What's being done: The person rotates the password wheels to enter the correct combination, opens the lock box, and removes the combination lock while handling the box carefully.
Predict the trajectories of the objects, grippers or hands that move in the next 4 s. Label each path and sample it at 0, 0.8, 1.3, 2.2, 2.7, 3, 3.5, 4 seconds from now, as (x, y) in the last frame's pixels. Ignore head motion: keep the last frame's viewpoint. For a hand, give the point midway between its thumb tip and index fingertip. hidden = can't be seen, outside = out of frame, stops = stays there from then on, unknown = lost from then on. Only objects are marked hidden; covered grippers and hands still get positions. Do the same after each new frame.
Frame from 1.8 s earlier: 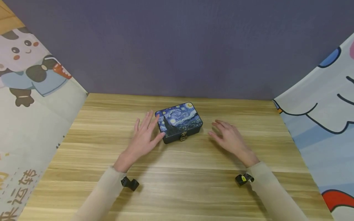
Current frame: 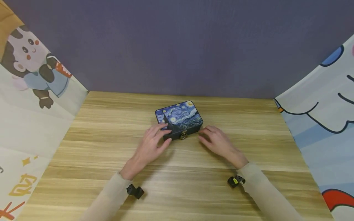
left hand: (172, 136) (180, 144) (182, 144) (184, 144) stops
right hand: (200, 136) (195, 136) (193, 137) (190, 139) stops

